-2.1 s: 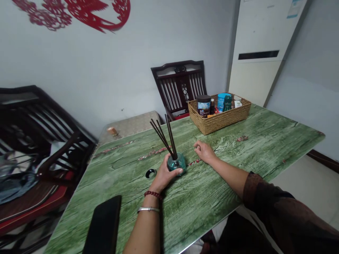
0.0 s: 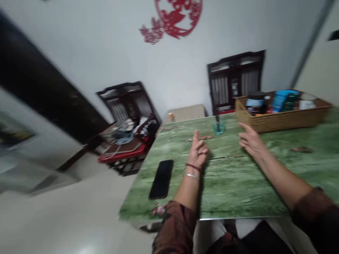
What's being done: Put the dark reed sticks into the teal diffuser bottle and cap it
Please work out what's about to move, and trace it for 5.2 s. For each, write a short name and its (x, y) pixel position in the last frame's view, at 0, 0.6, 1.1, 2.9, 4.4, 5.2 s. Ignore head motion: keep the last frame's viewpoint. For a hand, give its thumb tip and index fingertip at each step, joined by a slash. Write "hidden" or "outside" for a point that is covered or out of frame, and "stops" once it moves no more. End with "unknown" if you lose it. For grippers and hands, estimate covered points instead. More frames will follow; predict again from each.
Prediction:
teal glass diffuser bottle: (219, 128) (219, 128) (219, 128) (219, 128) (224, 148) (224, 149)
bunch of dark reed sticks: (215, 107) (215, 107) (215, 107) (216, 109) (272, 141) (275, 143)
left hand: (205, 141)/(199, 131) (207, 144)/(201, 131) (208, 145)/(203, 131) (224, 143)/(224, 140) (225, 149)/(219, 136) (201, 147)/(202, 144)
right hand: (239, 135)/(239, 124) (243, 141)/(241, 129) (243, 140)/(240, 129) (208, 109)/(212, 111) (252, 137)/(257, 135) (258, 140)/(262, 135)

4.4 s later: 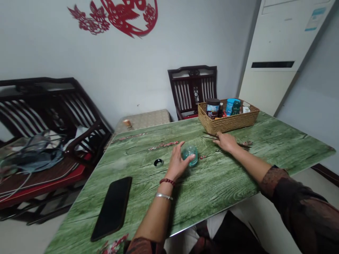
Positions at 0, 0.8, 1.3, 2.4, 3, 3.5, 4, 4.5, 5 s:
ring-shaped bottle cap: (158, 163) (162, 158) (187, 145) (190, 147) stops
left hand: (191, 155)/(184, 142) (167, 157)/(167, 154) (189, 149)/(181, 145) (195, 152)/(189, 140) (194, 150)/(188, 146) (192, 150)/(193, 144) (197, 152)/(199, 144) (196, 154)/(196, 141) (194, 151)/(191, 142)
right hand: (214, 140)/(217, 137) (218, 141)/(221, 137) (189, 164)/(188, 146) stops

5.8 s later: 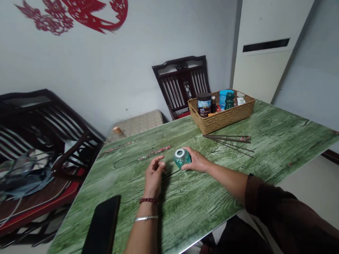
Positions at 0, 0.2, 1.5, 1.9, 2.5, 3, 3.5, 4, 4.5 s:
left hand: (166, 163)/(164, 158) (169, 164)/(170, 160) (172, 173)/(165, 183) (177, 173)/(167, 184) (182, 157)/(174, 142) (185, 159)/(179, 146) (182, 160)/(176, 147) (188, 158)/(177, 148) (181, 161)/(176, 147)
right hand: (181, 171)/(180, 150) (182, 170)/(181, 151) (203, 152)/(213, 157) (197, 161)/(210, 165) (180, 168)/(181, 149) (180, 169)/(181, 153) stops

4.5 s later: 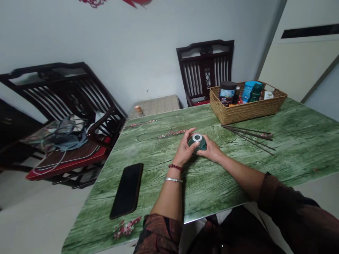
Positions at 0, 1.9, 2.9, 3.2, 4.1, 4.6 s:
ring-shaped bottle cap: (197, 138) (177, 158) stops
right hand: (196, 152)/(198, 137) (136, 192)/(136, 183) (137, 194)/(132, 179) (135, 196)/(131, 179) (137, 191)/(133, 180) (138, 191)/(132, 182)

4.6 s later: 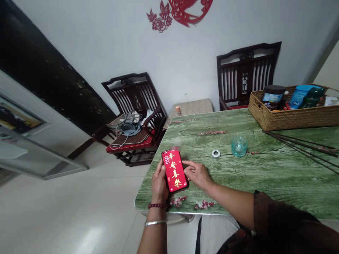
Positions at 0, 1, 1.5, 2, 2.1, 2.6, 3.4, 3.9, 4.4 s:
ring-shaped bottle cap: (216, 154) (216, 154) (216, 154) (216, 154) (215, 152) (212, 146) stops
dark reed stick: hidden hidden hidden hidden hidden hidden (284, 119) (255, 112) (251, 116)
black smartphone: (174, 170) (174, 164) (176, 162) (179, 160) stops
left hand: (167, 164)/(164, 158) (172, 161)/(170, 153) unknown
right hand: (185, 171)/(180, 163) (188, 180)/(181, 173) (285, 167)/(275, 163) (298, 151)/(300, 149) (299, 151)/(301, 150) (300, 149)/(300, 146) (285, 123)/(285, 122) (249, 120)/(253, 120) (270, 131)/(268, 131)

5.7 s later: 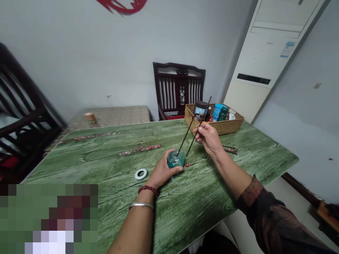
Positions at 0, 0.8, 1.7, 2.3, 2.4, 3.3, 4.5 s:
dark reed stick: (199, 127) (169, 140) (169, 150) stops
dark reed stick: hidden hidden hidden hidden hidden (218, 131) (193, 125)
right hand: (197, 127)/(199, 128) (178, 138)/(182, 138) (221, 153)/(221, 150) (223, 154)/(223, 153) (223, 154)/(223, 154) (216, 143)/(217, 140) (184, 141)/(188, 140)

